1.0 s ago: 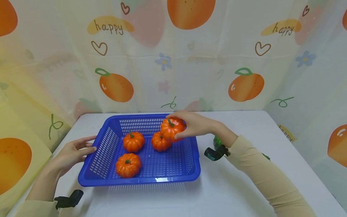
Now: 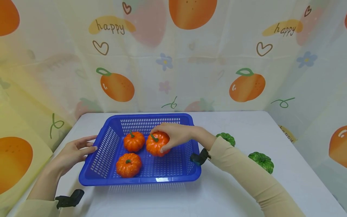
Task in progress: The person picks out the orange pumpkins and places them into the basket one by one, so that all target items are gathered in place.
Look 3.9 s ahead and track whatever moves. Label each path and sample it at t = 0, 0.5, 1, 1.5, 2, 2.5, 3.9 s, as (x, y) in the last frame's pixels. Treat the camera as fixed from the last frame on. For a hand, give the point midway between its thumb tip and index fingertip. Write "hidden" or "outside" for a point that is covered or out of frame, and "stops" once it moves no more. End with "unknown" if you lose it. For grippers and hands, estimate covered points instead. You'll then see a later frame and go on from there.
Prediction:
orange toy pumpkin: (158, 144) (157, 151) (158, 155) (160, 158) (161, 161) stops
right hand: (152, 143) (151, 150) (152, 153) (153, 156) (154, 158) (154, 160) (154, 152)

